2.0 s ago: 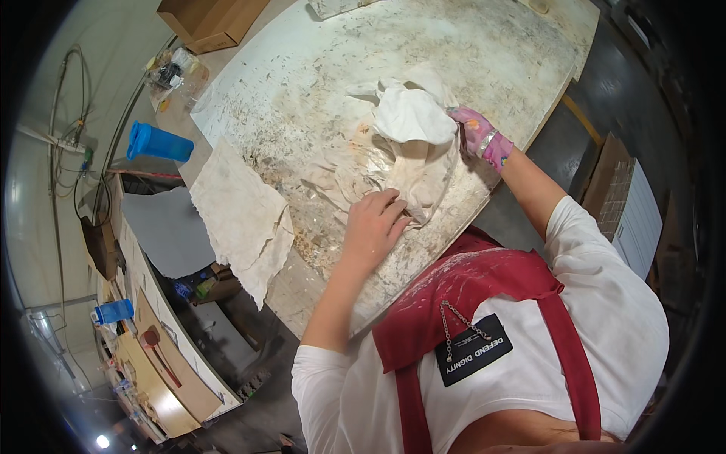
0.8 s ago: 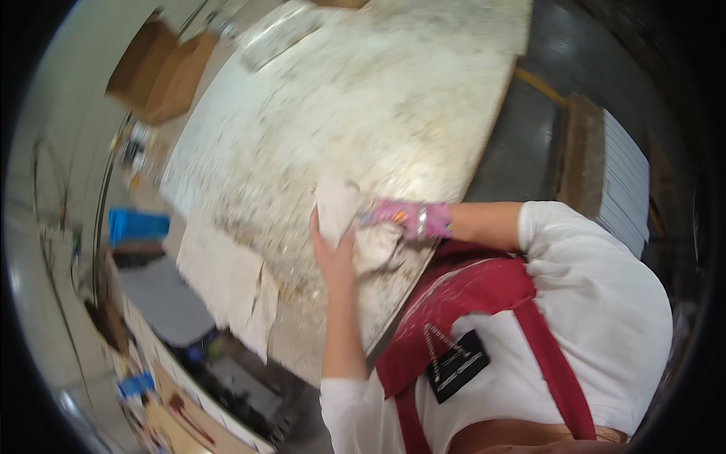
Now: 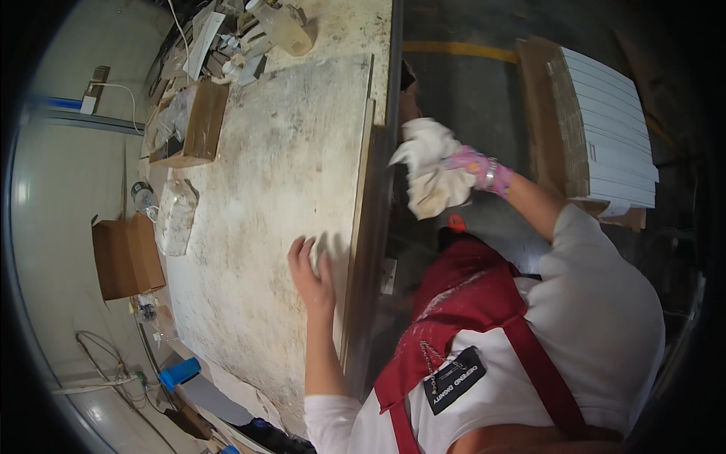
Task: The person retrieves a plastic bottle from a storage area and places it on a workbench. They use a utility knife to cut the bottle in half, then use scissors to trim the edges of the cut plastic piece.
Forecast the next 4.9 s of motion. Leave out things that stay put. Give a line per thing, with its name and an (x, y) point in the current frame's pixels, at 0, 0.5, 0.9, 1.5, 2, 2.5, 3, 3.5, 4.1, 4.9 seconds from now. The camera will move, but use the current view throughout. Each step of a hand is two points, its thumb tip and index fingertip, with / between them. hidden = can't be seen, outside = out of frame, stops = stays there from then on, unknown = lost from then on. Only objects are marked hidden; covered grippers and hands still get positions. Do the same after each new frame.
crumpled white rag: (431, 168) (464, 134) hidden hidden hidden hidden hidden hidden hidden hidden
left hand: (321, 257)/(311, 242) (350, 191)/(334, 169) (358, 194)/(340, 181) (362, 187)/(346, 171) (358, 179)/(341, 159) (355, 175)/(338, 157) (449, 313)/(448, 293) (459, 371)/(442, 366) (456, 418)/(447, 416) (410, 448)/(408, 447)
right hand: (443, 166)/(433, 162) (470, 125)/(465, 122) (423, 92)/(423, 90) (416, 99)/(415, 98) (422, 115)/(421, 115) (462, 193)/(459, 194) (523, 247)/(524, 243) (486, 236)/(491, 230) (383, 394)/(382, 397) (314, 439)/(303, 441)

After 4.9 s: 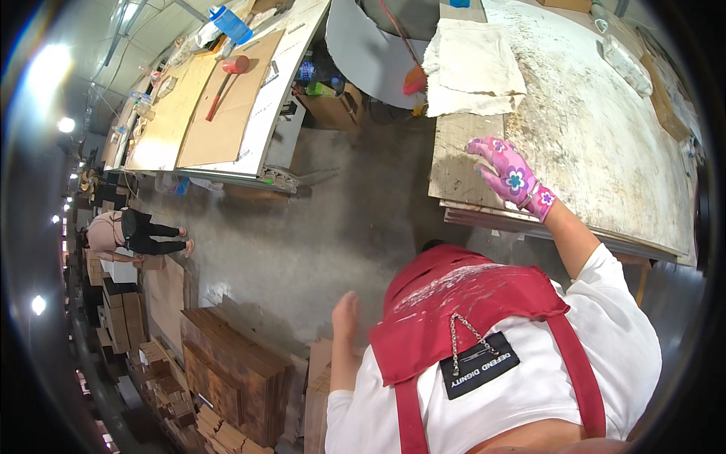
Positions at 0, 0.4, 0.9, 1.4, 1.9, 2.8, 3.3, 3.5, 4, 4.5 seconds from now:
left hand: (358, 298)/(352, 293) (348, 173)/(352, 171) (364, 117)/(365, 117) (344, 91)/(341, 93) (344, 91)/(335, 88) (333, 87)/(328, 87) (335, 101)/(333, 94) (334, 97)/(329, 93) (309, 79)/(308, 82) (313, 82)/(302, 79)
right hand: (482, 171)/(474, 150) (451, 150)/(439, 131) (437, 149)/(428, 136) (434, 147)/(429, 137) (434, 149)/(429, 140) (436, 156)/(433, 148) stops

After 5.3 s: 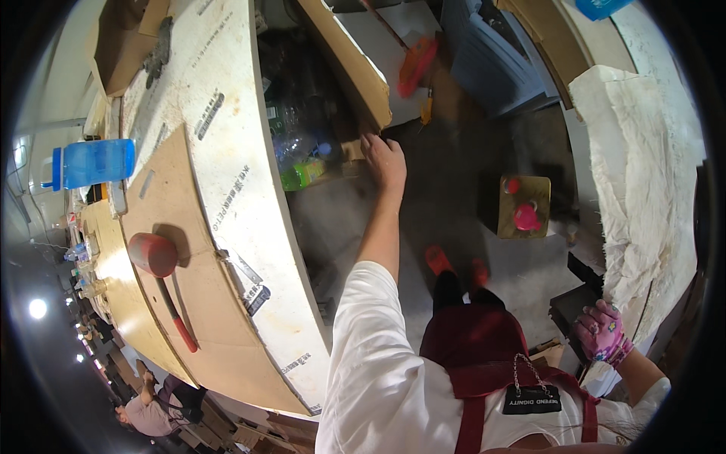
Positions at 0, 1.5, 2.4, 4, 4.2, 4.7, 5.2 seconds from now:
small clear bottle with blue cap and navy-white label: hidden hidden (292, 80) (660, 310) (667, 324) (659, 330) (658, 338)
large white-faced cardboard sheet: (365, 59) (327, 55) stops
left hand: (384, 142)/(368, 126) (347, 38)/(346, 40) (311, 71)/(290, 52) (685, 304)/(683, 302) unknown
right hand: (581, 337)/(579, 325) (568, 333)/(560, 334) (579, 307)/(561, 291) (605, 399)/(608, 393) (606, 392)/(607, 385) unknown

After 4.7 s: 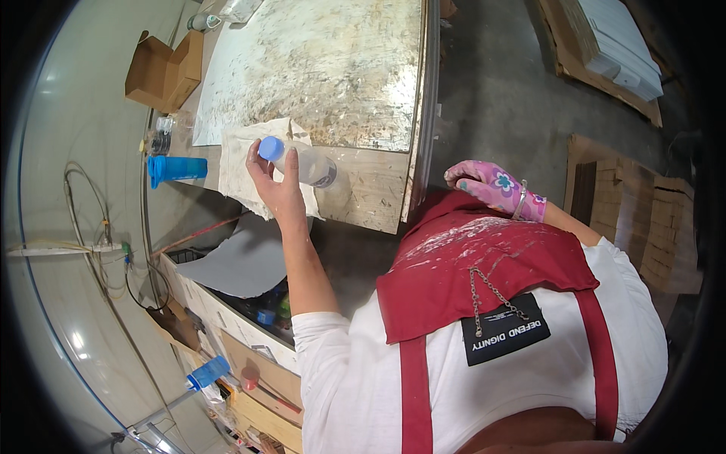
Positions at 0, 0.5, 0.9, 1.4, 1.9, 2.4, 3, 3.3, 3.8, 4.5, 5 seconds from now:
small clear bottle with blue cap and navy-white label: (302, 163) (294, 175) (292, 185) (292, 185) (290, 168) (371, 241) (297, 263) (276, 266) (274, 252) (264, 276) (253, 268)
large white-faced cardboard sheet: (240, 261) (240, 261) (240, 261) (240, 261) (240, 261) (240, 261) (240, 261) (240, 261) (240, 261) (233, 242) (246, 243)
left hand: (292, 150)/(261, 140) (269, 160)/(242, 152) (237, 198)/(222, 171) (273, 182)/(228, 163) (226, 169)/(224, 157) (305, 229)/(302, 224) (251, 275)/(257, 270) (249, 283)/(250, 279) (253, 306)/(257, 308) (256, 274)/(255, 268) (288, 291)/(292, 290)

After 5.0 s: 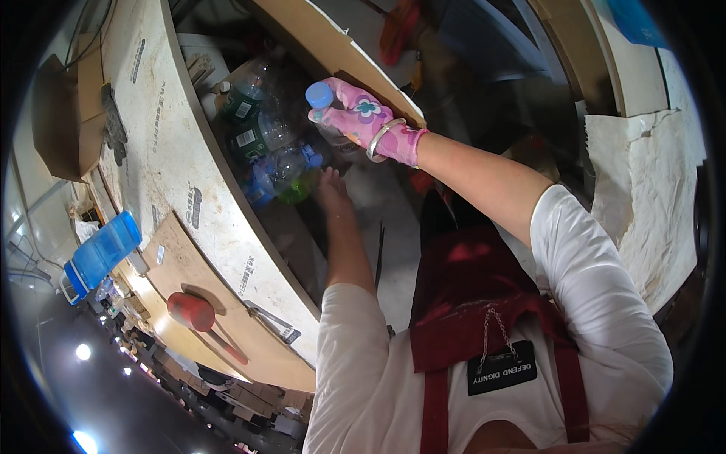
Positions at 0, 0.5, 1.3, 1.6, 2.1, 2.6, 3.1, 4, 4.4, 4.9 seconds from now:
large plastic bottle with bright blue label: (268, 179) (275, 174) (288, 164) hidden hidden hidden hidden hidden hidden hidden
small clear bottle with blue cap and navy-white label: (336, 123) (327, 118) (298, 98) (306, 93) (262, 95) hidden hidden hidden hidden hidden
large white-faced cardboard sheet: (346, 51) (314, 8) (328, 21) (355, 22) (308, 25) (315, 33) (315, 33) hidden hidden hidden
left hand: (323, 172)/(323, 168) (321, 126)/(325, 126) (323, 145)/(326, 140) (294, 108)/(312, 87) (262, 120)/(276, 104) (380, 184)/(391, 187) (658, 252)/(645, 238) unknown
right hand: (314, 118)/(316, 100) (322, 113)/(320, 85) (293, 92)/(284, 74) (301, 90)/(292, 82) (278, 126)/(261, 89) (349, 302)/(325, 292) (658, 290)/(667, 274) (632, 289)/(646, 286) stops

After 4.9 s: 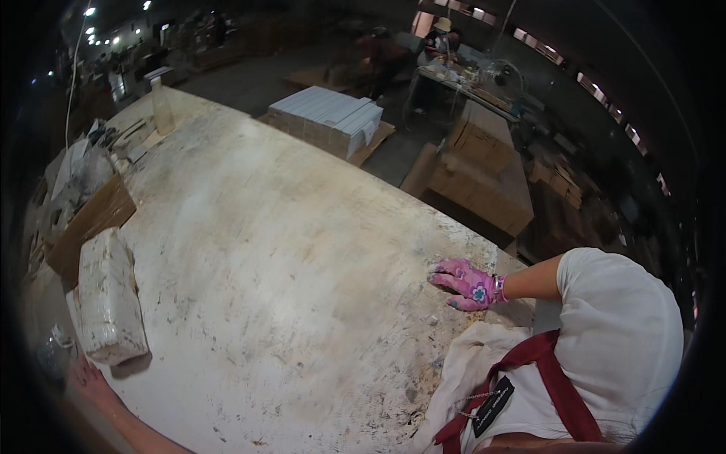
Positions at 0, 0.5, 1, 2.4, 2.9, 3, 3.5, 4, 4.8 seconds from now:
large clear bottle with green label and white handle: (54, 350) (54, 350) (54, 350) hidden hidden hidden (196, 9) (425, 245) (449, 250)
right hand: (451, 302)/(433, 279) (461, 299)/(442, 276) (448, 296)/(428, 276) (457, 293)/(441, 272) (448, 304)/(431, 281) (443, 305)/(428, 281) (463, 282)/(447, 253) (509, 260)/(495, 259) (509, 212)/(502, 211)

